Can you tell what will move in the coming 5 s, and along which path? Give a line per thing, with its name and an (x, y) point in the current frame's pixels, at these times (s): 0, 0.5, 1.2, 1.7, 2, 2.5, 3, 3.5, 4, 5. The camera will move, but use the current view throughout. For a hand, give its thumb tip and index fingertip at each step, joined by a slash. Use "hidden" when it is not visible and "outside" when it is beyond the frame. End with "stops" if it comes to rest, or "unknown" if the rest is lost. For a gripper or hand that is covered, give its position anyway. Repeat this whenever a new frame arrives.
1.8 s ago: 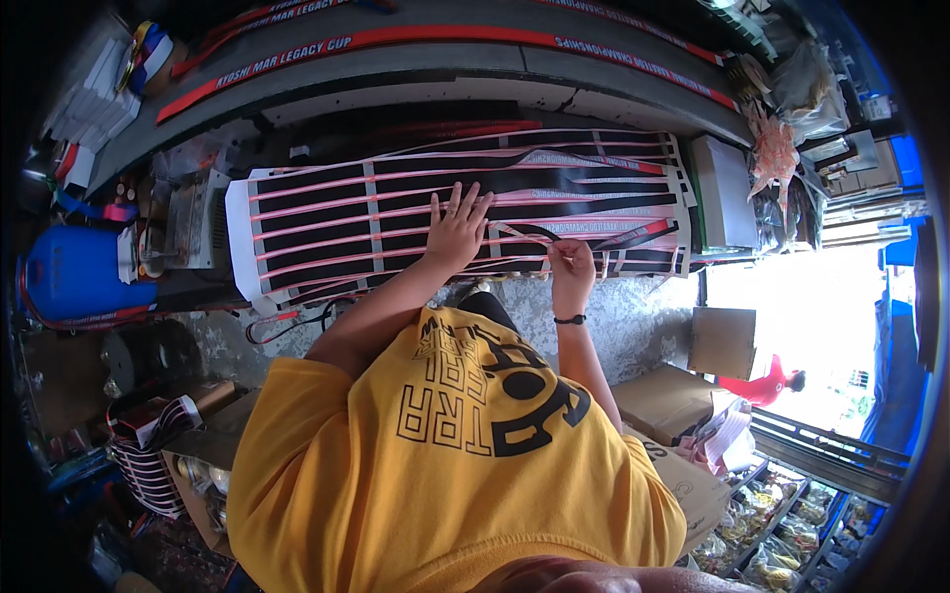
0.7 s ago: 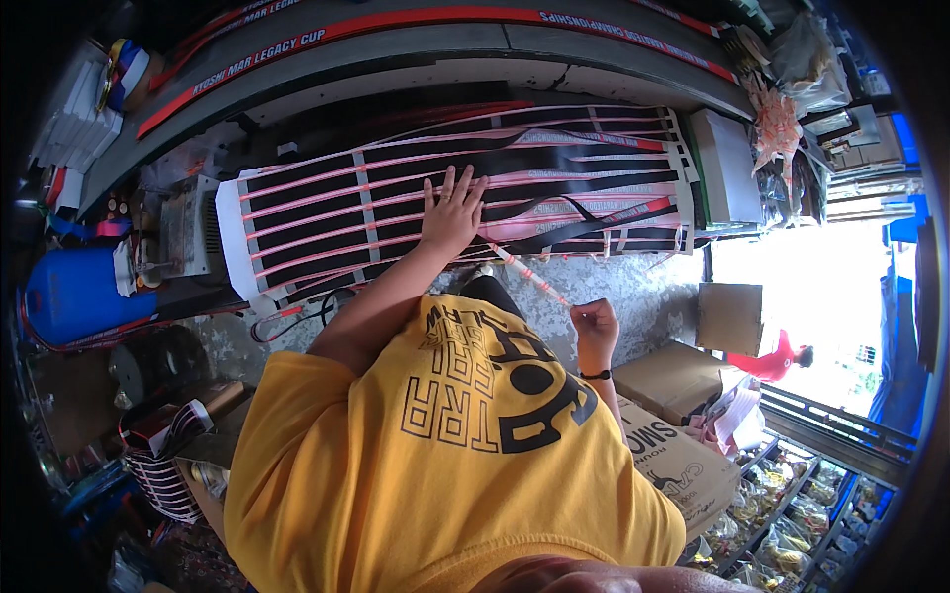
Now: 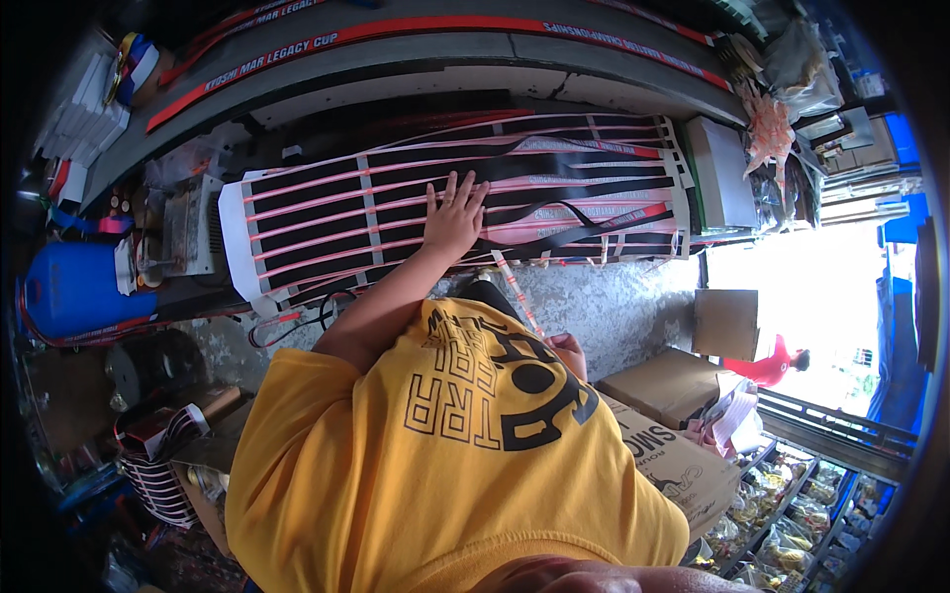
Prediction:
black and red lanyard strap: (466, 151) (466, 151) (466, 151) (466, 151) (466, 151) (466, 151) (466, 151) (447, 157) stops
left hand: (481, 210)/(487, 184) (490, 235)/(496, 213) (490, 237)/(483, 234) (486, 230)/(487, 225) (489, 231)/(498, 212) (345, 165)/(349, 143) (349, 171)/(355, 148) (352, 171)/(363, 154) (361, 175)/(372, 153) (363, 159)/(371, 144)
right hand: (546, 340)/(553, 339) (536, 327)/(543, 326) (527, 323)/(532, 314) (525, 326)/(525, 318) (539, 322)/(542, 315) (509, 229)/(512, 220) (384, 173)/(386, 157) (392, 179)/(390, 165) (382, 179)/(389, 174) (388, 179)/(389, 178)

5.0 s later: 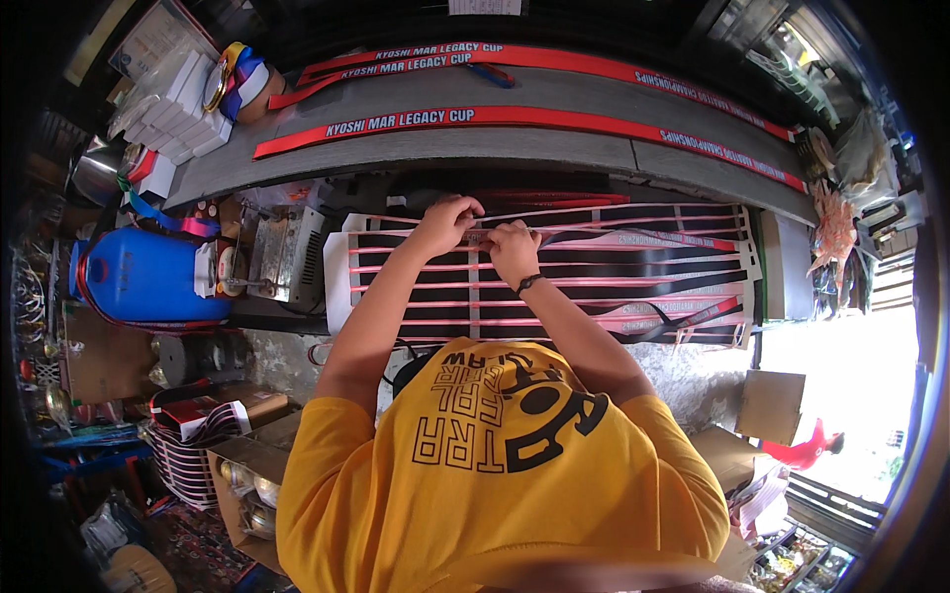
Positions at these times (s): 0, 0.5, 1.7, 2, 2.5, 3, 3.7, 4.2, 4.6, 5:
left hand: (467, 222)/(476, 209) (462, 243)/(469, 224) (468, 251)/(464, 254) (464, 242)/(460, 252) (463, 246)/(462, 252) (466, 250)/(462, 248) stops

